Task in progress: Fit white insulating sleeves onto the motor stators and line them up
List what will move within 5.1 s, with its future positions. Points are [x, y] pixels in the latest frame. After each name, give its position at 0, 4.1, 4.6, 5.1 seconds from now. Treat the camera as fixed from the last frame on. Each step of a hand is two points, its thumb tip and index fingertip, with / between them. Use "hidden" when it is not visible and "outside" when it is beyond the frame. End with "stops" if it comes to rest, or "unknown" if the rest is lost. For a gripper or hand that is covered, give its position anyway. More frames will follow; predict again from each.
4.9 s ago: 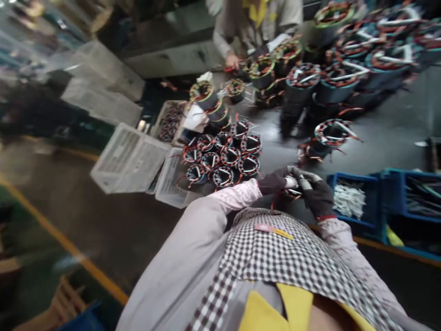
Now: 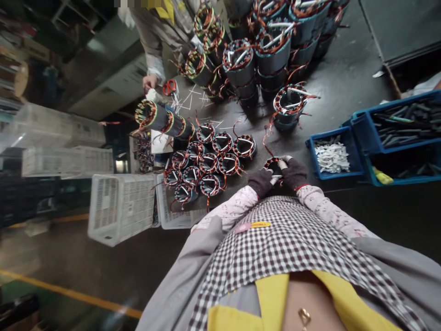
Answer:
motor stator with red wires: [274, 171] [241, 175] stops
left hand: [276, 179]/[271, 175] [287, 176]/[290, 164] [312, 179]/[309, 171] [292, 163]/[293, 160]

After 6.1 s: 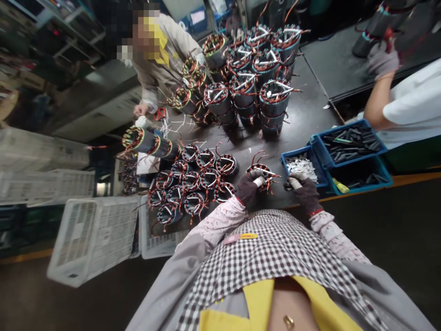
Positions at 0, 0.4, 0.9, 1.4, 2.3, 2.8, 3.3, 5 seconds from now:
left hand: [268, 180]/[265, 176] [266, 179]/[264, 175] [266, 177]/[264, 175] [270, 174]/[265, 168] [255, 178]/[249, 165] [252, 177]/[250, 165] [252, 179]/[249, 165] [262, 196]/[265, 183]
right hand: [284, 177]/[285, 176] [281, 175]/[281, 176] [277, 178]/[276, 179] [276, 175]/[276, 170] [308, 181]/[306, 180] [296, 177]/[294, 177] unknown

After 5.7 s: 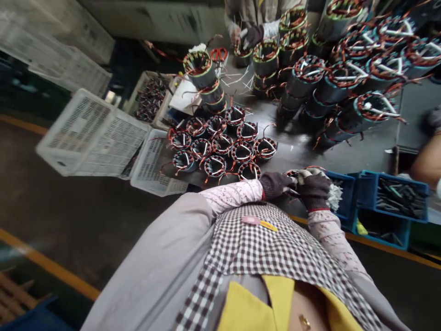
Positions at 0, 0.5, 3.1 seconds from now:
motor stator with red wires: [296, 182] [295, 184] [287, 156]
left hand: [290, 190]/[293, 186] [289, 195]/[290, 189] [294, 166]/[291, 161]
right hand: [298, 176]/[300, 174] [321, 165]/[310, 172] [307, 200]/[302, 199]

